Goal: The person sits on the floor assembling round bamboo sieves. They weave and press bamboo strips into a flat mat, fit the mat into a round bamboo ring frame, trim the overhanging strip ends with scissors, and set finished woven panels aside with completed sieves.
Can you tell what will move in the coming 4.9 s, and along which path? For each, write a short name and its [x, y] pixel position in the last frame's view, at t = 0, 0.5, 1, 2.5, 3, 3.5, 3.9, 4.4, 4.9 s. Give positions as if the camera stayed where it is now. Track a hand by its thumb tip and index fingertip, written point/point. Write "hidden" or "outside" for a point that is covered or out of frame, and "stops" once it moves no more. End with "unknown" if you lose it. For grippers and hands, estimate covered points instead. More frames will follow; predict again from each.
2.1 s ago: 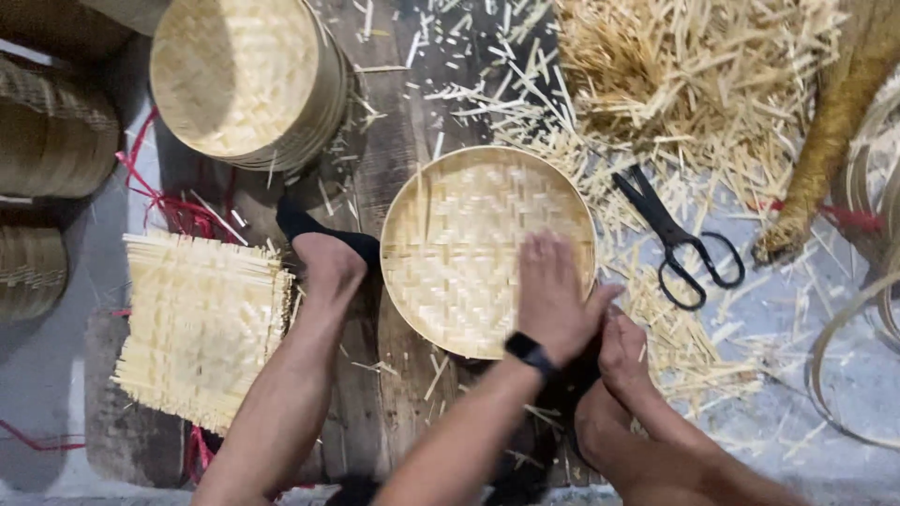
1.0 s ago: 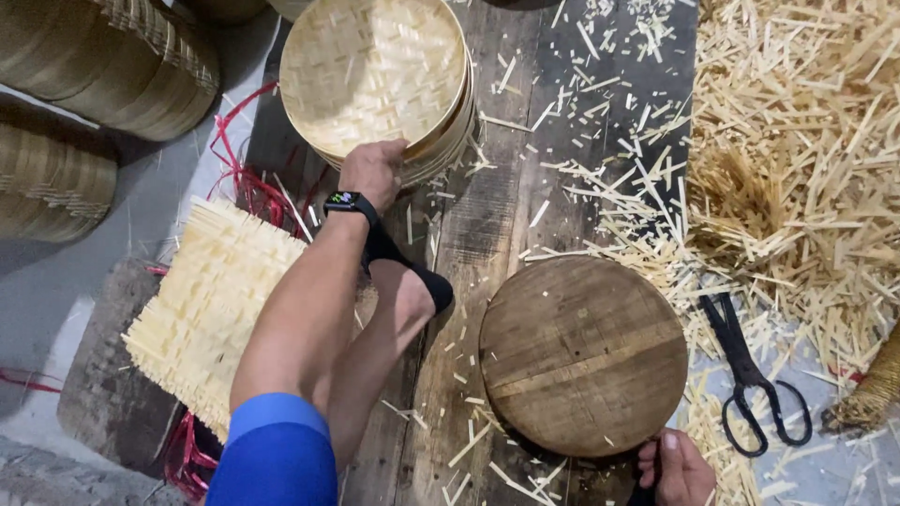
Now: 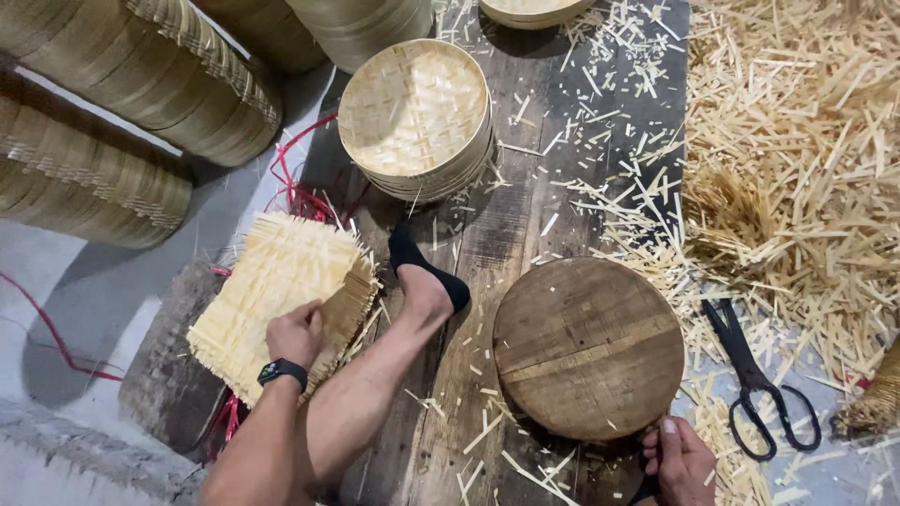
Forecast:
woven bamboo mat: [278, 302] [297, 288] [269, 207] [600, 334] [609, 349] [613, 340] stops
left hand: [322, 308]/[320, 302] [358, 333]/[323, 320] [330, 332]/[304, 298] [520, 343]/[514, 337] [496, 329]/[482, 316] [464, 286]/[445, 283] [530, 285]/[526, 242] [619, 349]/[631, 367] [540, 394]/[541, 477]
right hand: [667, 420]/[651, 422] [683, 427]/[666, 432] [734, 408]/[717, 407] [593, 394]/[597, 360] [699, 398]/[720, 366] outside outside [736, 481]/[772, 392] [547, 481]/[593, 463]

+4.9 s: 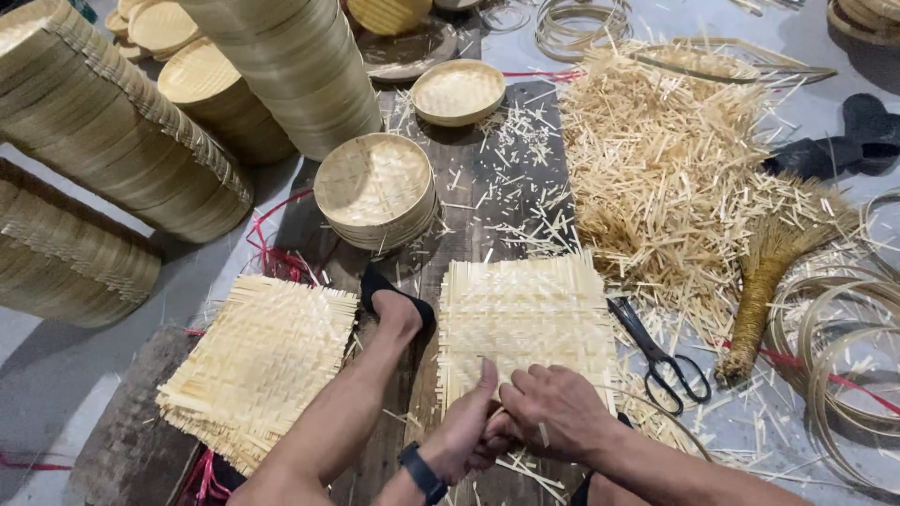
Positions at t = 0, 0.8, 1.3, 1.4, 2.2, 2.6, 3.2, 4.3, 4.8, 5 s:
bamboo ring frame: [598, 450] [547, 384] [548, 343] [551, 346] [522, 336] [518, 341] [520, 343] [523, 341] [518, 348] [525, 350]
left hand: [480, 364]/[491, 430] [419, 326]/[435, 339] [426, 315]/[435, 330] [429, 316]/[430, 334] [428, 325]/[431, 323] [440, 349]/[430, 338] [442, 352]/[435, 348] [502, 272]/[506, 277] [506, 280]/[496, 296] [514, 274]/[497, 297]
right hand: [495, 425]/[524, 405] [646, 299]/[618, 317] [664, 294]/[663, 332] [664, 292]/[674, 333] [602, 331]/[606, 321] [593, 341]/[597, 330] [593, 346]/[597, 344] [493, 377]/[494, 347] [545, 273]/[547, 286] [578, 292]/[580, 308]

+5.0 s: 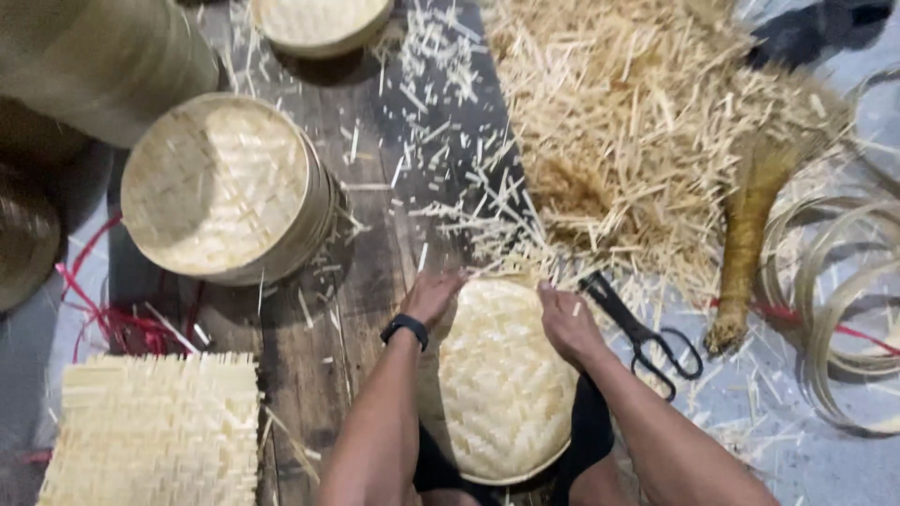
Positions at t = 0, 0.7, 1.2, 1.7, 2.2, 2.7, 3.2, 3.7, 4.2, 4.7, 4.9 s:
round wooden mold: hidden hidden hidden hidden [503, 370] [514, 391] [498, 381] [514, 389] [498, 379] [483, 376] [489, 381]
woven bamboo mat: [499, 377] [495, 371] [462, 332] [499, 380] [492, 368] [514, 392] [497, 380] [513, 386] [502, 374] [488, 370] [494, 374]
bamboo ring frame: [499, 379] [493, 369] [462, 324] [499, 376] [504, 374] [514, 391] [498, 381] [514, 389] [498, 379] [483, 376] [489, 381]
black scissors: [640, 335] [640, 335] [640, 335] [640, 335] [640, 335] [640, 335] [610, 330] [644, 371] [596, 344] [584, 324] [559, 317]
left hand: [465, 275]/[452, 303] [422, 305]/[416, 301] [470, 385]/[450, 348] [389, 362]/[399, 374] [372, 363]/[396, 344] [442, 387]/[422, 399] [476, 307]/[450, 279] [496, 316]/[481, 302] [506, 342]/[439, 347] [525, 353]/[441, 339] [531, 358]/[448, 340]
right hand: [549, 288]/[554, 298] [464, 458]/[452, 436] [583, 323]/[594, 306] [577, 318]/[576, 329] [599, 304]/[583, 301] [572, 356]/[588, 346] [622, 366]/[637, 344] [650, 398]/[665, 392] [611, 383]/[626, 377] [599, 351]/[614, 346] [576, 352]/[595, 329]

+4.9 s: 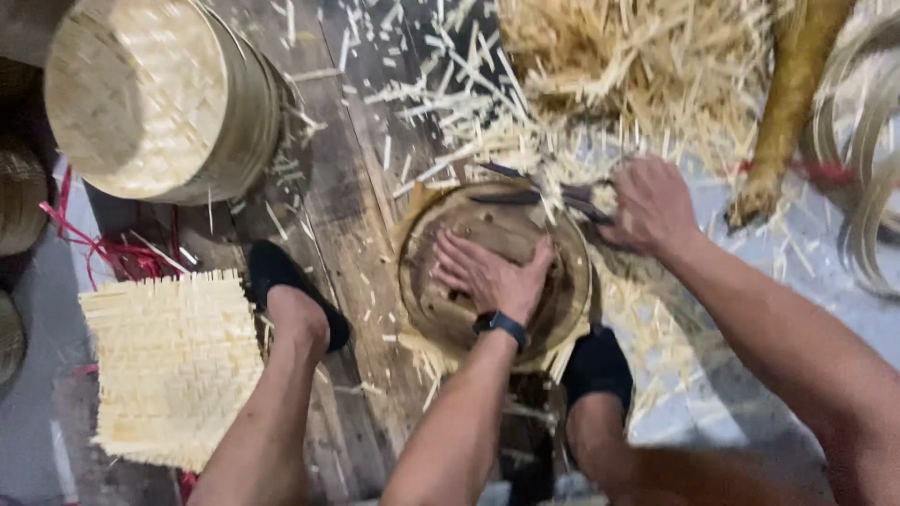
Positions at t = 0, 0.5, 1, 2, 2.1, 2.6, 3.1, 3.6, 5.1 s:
round wooden mold: [494, 275] [493, 279] [493, 295] [485, 281] [482, 280] [485, 283] [492, 286] [483, 292] [476, 298]
woven bamboo mat: [494, 275] [493, 279] [493, 295] [485, 281] [482, 280] [485, 283] [492, 286] [483, 292] hidden
bamboo ring frame: [494, 275] [493, 279] [493, 295] [485, 281] [482, 280] [485, 283] [492, 286] [483, 292] [476, 298]
black scissors: [574, 197] [560, 195] [565, 206] [564, 190] [587, 187] [584, 198] [595, 198] [599, 202] [582, 210]
left hand: [545, 242]/[442, 234] [553, 278]/[461, 227] [550, 317]/[488, 232] [518, 347]/[521, 265] [529, 327]/[493, 261] [536, 326]/[493, 268] [524, 356]/[511, 284] [530, 329]/[479, 265] [494, 378]/[511, 315]
right hand: [608, 218]/[634, 187] [598, 225]/[626, 196] [594, 223]/[618, 195] [602, 198]/[625, 182] [625, 197]/[648, 188] [618, 203]/[643, 200] [624, 219]/[652, 204] [623, 225]/[649, 199] [620, 224]/[639, 207]

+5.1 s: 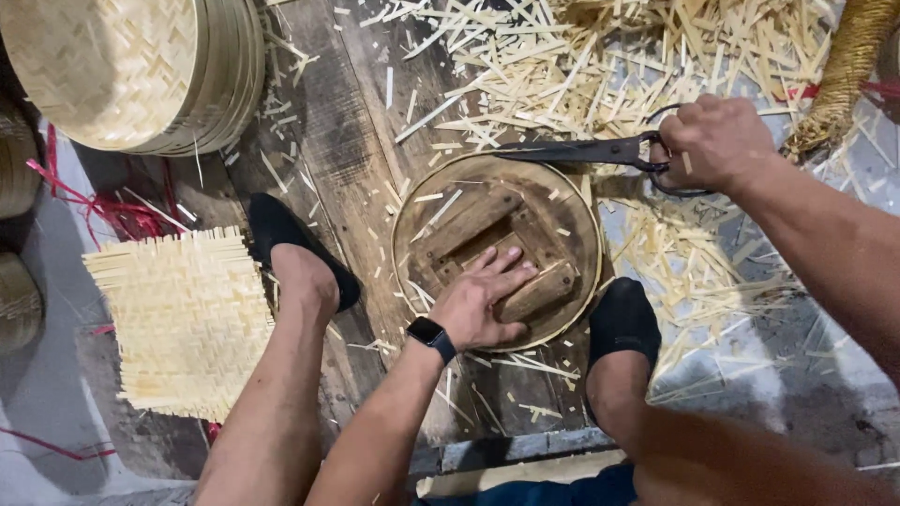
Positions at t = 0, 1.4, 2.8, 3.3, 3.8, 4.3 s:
round wooden mold: [496, 252] [504, 266] [513, 251] [512, 214] [502, 202] [551, 209]
bamboo ring frame: [496, 252] [501, 266] [510, 257] [504, 228] [494, 220] [503, 243]
black scissors: [619, 152] [670, 95] [691, 98] stops
left hand: [516, 334]/[534, 269] [512, 320]/[521, 291] [418, 217]/[415, 217] [453, 289]/[448, 294] [485, 306]/[479, 307] [455, 320]/[423, 261]
right hand: [660, 165]/[684, 145] [680, 156]/[728, 125] [613, 252]/[622, 248] [614, 244]/[619, 236] [602, 240]/[617, 229] [616, 211]/[561, 190]

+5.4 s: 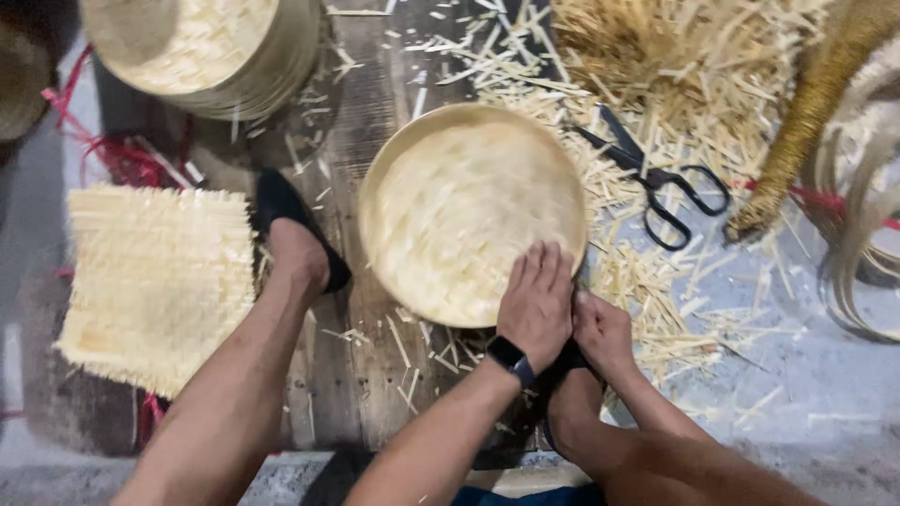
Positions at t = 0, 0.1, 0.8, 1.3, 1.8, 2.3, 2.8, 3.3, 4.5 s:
woven bamboo mat: [472, 214] [493, 186] outside [191, 28] stops
bamboo ring frame: [472, 214] [493, 186] outside [191, 28] stops
woven bamboo mat: [157, 288] [157, 288] [157, 288] [157, 288] [150, 284] [439, 171] [503, 222] [557, 227] [475, 228]
bamboo ring frame: hidden hidden hidden hidden hidden hidden [835, 276] [835, 276] outside
left hand: [569, 288]/[556, 246] [532, 300]/[540, 261] [234, 78]/[244, 44] [258, 183]/[175, 149] [187, 269]/[198, 279] [437, 310]/[449, 286] [412, 236]/[394, 235] [517, 309]/[517, 306] [369, 241]/[336, 225]
right hand: [582, 298]/[578, 316] [586, 296]/[575, 313] [588, 300]/[579, 314] [587, 296]/[580, 308] [584, 297]/[580, 308] [651, 237]/[607, 239] [584, 247]/[609, 222] [502, 283]/[505, 235] [797, 283]/[820, 278]

